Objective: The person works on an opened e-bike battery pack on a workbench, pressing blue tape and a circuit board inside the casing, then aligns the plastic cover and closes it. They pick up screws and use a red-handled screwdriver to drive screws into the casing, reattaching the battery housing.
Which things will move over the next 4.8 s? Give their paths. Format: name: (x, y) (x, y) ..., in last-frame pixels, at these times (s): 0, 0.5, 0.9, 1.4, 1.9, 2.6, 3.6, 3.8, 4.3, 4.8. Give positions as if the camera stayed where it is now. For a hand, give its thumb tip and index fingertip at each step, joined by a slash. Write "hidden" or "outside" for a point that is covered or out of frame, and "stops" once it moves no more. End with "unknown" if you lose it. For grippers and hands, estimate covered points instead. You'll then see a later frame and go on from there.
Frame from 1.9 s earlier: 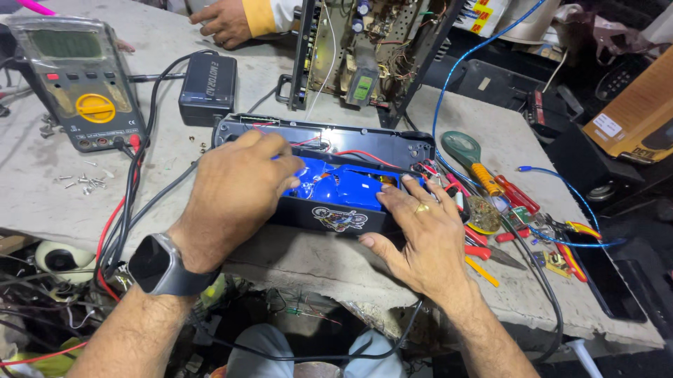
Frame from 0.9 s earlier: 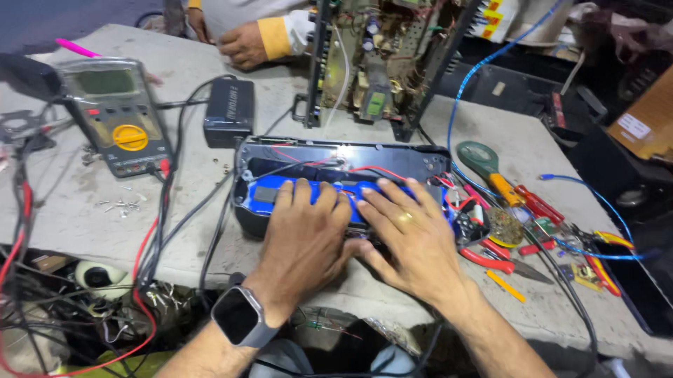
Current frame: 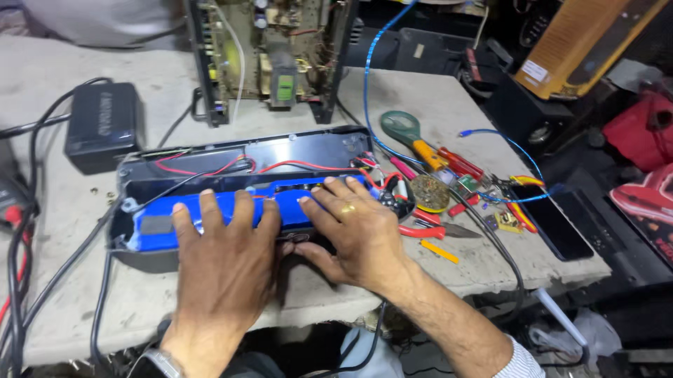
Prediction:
black battery case with motorcycle sticker: (258, 231) (249, 231) (249, 228) (248, 231) (238, 231) (242, 235) (291, 221) (290, 218) (293, 219) (297, 219)
dark grey plastic battery cover: (248, 160) (248, 160) (248, 160) (248, 160) (248, 160) (248, 160) (248, 160) (247, 148) (249, 123) (256, 169)
blue wrapped battery pack: (256, 210) (251, 210) (245, 211) (246, 210) (236, 212) (240, 214) (276, 198) (275, 197) (277, 196) (273, 194)
left hand: (285, 249)/(276, 199) (278, 252)/(285, 200) (307, 252)/(283, 200) (307, 242)/(284, 201) (301, 256)/(284, 207) (305, 254)/(284, 207) (308, 247)/(285, 200) (309, 246)/(286, 200) (309, 247)/(286, 201) (303, 246)/(286, 201)
right hand: (299, 252)/(305, 201) (298, 249)/(309, 202) (366, 230)/(374, 198) (471, 113)/(437, 130) (441, 127)/(432, 140) (441, 256)/(448, 249) (368, 140)/(377, 130) (284, 132)/(286, 104) (297, 116)/(296, 98) (312, 162)/(305, 147)

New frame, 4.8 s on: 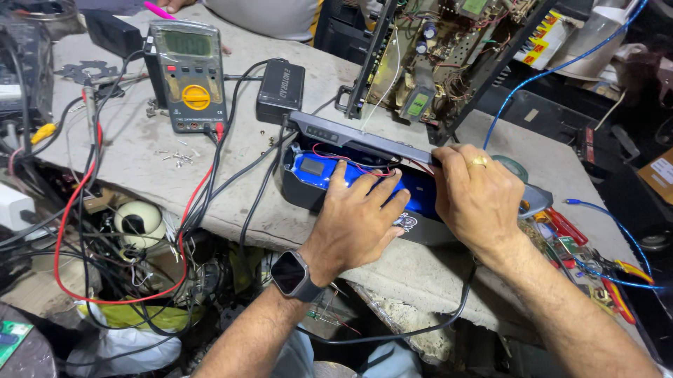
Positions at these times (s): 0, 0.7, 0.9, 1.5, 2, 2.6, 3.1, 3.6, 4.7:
black battery case with motorcycle sticker: (394, 215) (371, 213) (375, 215) (368, 217) stops
dark grey plastic battery cover: (405, 155) (378, 173) (383, 174) (404, 176) (404, 169) (402, 164) (406, 162) (398, 168) (390, 149)
blue wrapped battery pack: (384, 187) (373, 200) stops
left hand: (403, 233)/(406, 192) (332, 194)/(318, 111) (331, 204)/(339, 119) (344, 202)/(344, 136) (345, 188)/(336, 136) (352, 164)/(348, 122) (347, 167)/(343, 117) (319, 179)/(321, 143) (334, 129)/(318, 143)
right hand: (438, 169)/(440, 154) (424, 221)/(432, 193) (434, 224)/(432, 195) (521, 244)/(510, 189) (547, 217)/(501, 182) (503, 209)/(486, 202) (500, 231)/(501, 192) (506, 228)/(507, 203) (481, 212)/(490, 204)

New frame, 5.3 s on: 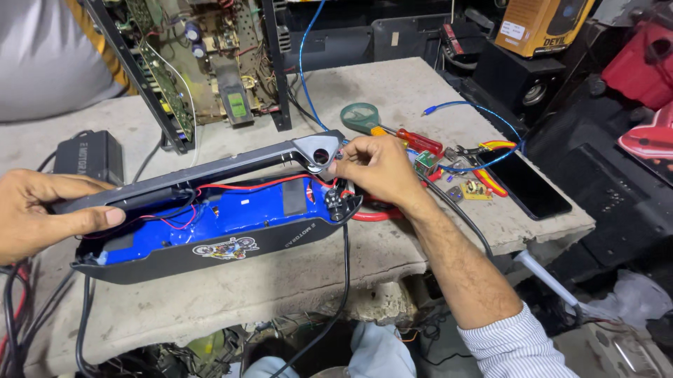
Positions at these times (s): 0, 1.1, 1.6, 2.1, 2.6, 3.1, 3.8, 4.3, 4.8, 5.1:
black battery case with motorcycle sticker: (216, 242) (216, 242) (216, 242) (216, 242) (216, 242) (213, 249) (245, 243) (246, 242) (234, 240) (218, 237)
dark grey plastic battery cover: (200, 176) (206, 186) (211, 196) (215, 202) (220, 206) (224, 203) (238, 200) (236, 200) (226, 202) (219, 205)
black charger cable with barrel plug: (321, 334) (321, 334) (321, 334) (321, 334) (321, 334) (321, 334) (321, 334) (333, 312) (301, 341) (316, 321)
left hand: (128, 214)/(139, 199) (140, 231)/(150, 210) (159, 233)/(145, 179) (171, 241)/(148, 189) (168, 243)/(151, 187) (184, 236)/(163, 179) (344, 238)/(322, 188) (348, 238)/(346, 162) (355, 241)/(336, 170) (348, 256)/(337, 188)
right hand: (334, 168)/(340, 165) (335, 181)/(329, 171) (337, 186)/(329, 173) (377, 180)/(339, 158) (357, 183)/(352, 159) (355, 192)/(346, 170) (364, 189)/(353, 165) (376, 164)/(368, 145) (322, 166)/(314, 163) (330, 135)/(327, 144)

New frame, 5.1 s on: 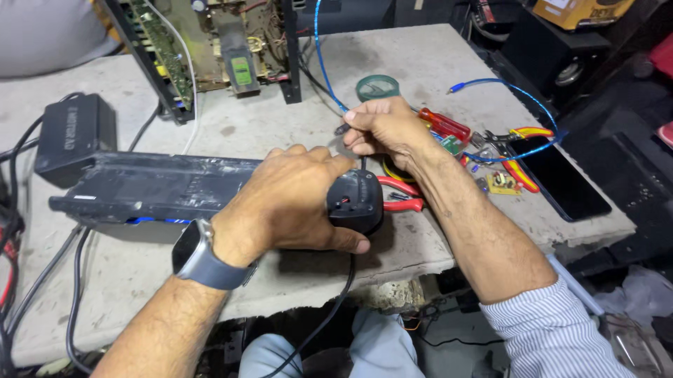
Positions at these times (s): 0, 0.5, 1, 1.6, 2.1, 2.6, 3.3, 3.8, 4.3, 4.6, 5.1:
black battery case with motorcycle sticker: (216, 223) (215, 231) (241, 225) (246, 218) (243, 223) (232, 223) (233, 221) (224, 237) (225, 233) (221, 232) (233, 221)
dark grey plastic battery cover: (216, 189) (222, 194) (242, 187) (239, 179) (234, 181) (235, 189) (241, 190) (226, 189) (221, 189) (214, 186) (220, 181)
black charger cable with barrel plug: (321, 328) (257, 373) stops
left hand: (359, 253)/(350, 174) (358, 257)/(353, 175) (347, 246)/(370, 165) (353, 248)/(358, 151) (355, 249)/(351, 157) (347, 254)/(355, 159) (346, 256)/(357, 165) (275, 252)/(277, 138) (224, 258)/(216, 147) (225, 261)/(215, 146) (229, 255)/(223, 144)
right hand: (343, 111)/(340, 120) (347, 127)/(351, 131) (347, 132)/(350, 124) (340, 135)/(341, 144) (340, 142)/(342, 147) (337, 142)/(344, 145) (334, 147)/(342, 149) (358, 109)/(351, 126) (361, 230)/(353, 165) (367, 239)/(357, 166) (370, 227)/(360, 159)

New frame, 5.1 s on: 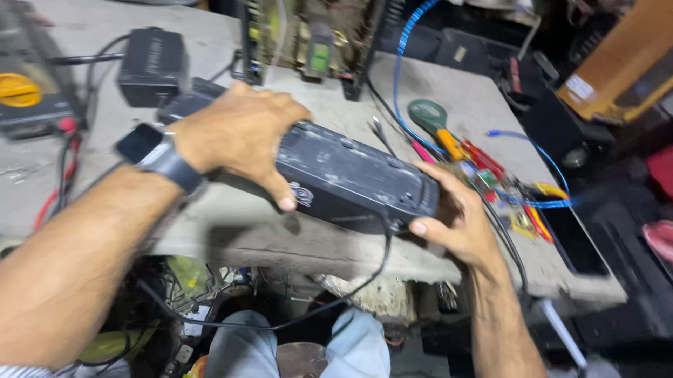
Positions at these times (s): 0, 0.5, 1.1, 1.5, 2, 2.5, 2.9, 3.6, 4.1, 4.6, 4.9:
black battery case with motorcycle sticker: (289, 187) (289, 193) (256, 190) (249, 191) (242, 193) (241, 201) (243, 201) (244, 202) stops
dark grey plastic battery cover: (294, 147) (291, 150) (270, 151) (266, 154) (254, 159) (252, 163) stops
pink-handled screwdriver: (422, 151) (422, 151) (422, 151) (422, 151) (446, 152) (476, 152) (423, 248) (418, 236) (416, 239) (460, 185) (424, 161)
left hand: (284, 214)/(304, 117) (282, 209)/(279, 119) (382, 235)/(399, 158) (374, 231)/(384, 167) (371, 221)/(367, 158) (382, 217)/(387, 129) (375, 212)/(401, 141) (384, 223)/(399, 142) (377, 205)/(390, 146) (380, 205)/(373, 148) (378, 206)/(382, 131)
right hand: (414, 227)/(417, 167) (403, 225)/(414, 160) (418, 237)/(428, 154) (469, 194)/(469, 186) (422, 156)/(424, 154) (460, 143)/(471, 148) (411, 240)/(423, 232) (405, 232)/(416, 223) (403, 236)/(412, 227) (451, 191)/(456, 176) (424, 149)/(419, 131)

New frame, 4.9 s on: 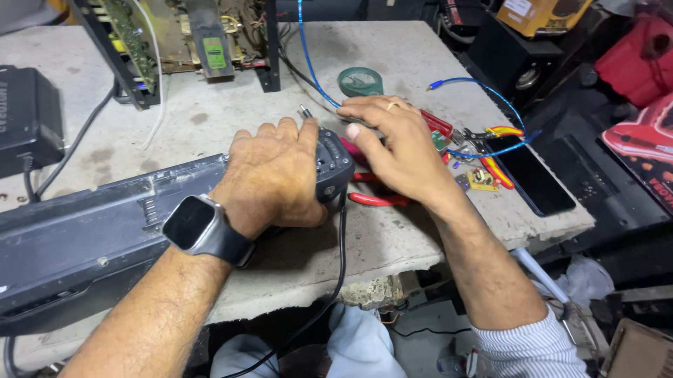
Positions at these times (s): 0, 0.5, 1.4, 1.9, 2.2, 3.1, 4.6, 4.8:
black battery case with motorcycle sticker: (163, 252) (212, 221) (200, 239) (175, 245) (163, 243) (179, 250) (195, 216) (198, 215)
dark grey plastic battery cover: (156, 210) (189, 184) (176, 192) (174, 234) (181, 276) (202, 305) (168, 168) (171, 167)
pink-handled screwdriver: (352, 149) hidden hidden hidden (323, 153) (323, 153) (323, 153) hidden
left hand: (321, 210)/(303, 121) (347, 197)/(303, 76) (184, 271)/(123, 184) (190, 283)/(127, 222) (204, 307)/(130, 221) (217, 292)/(132, 220) (167, 199)/(96, 195) (170, 202)/(103, 192)
right hand: (353, 132)/(343, 111) (341, 197)/(317, 118) (308, 224)/(299, 126) (281, 248)/(274, 149) (279, 286)/(286, 167) (314, 258)/(306, 159) (214, 126)/(226, 102) (183, 144)/(222, 127)

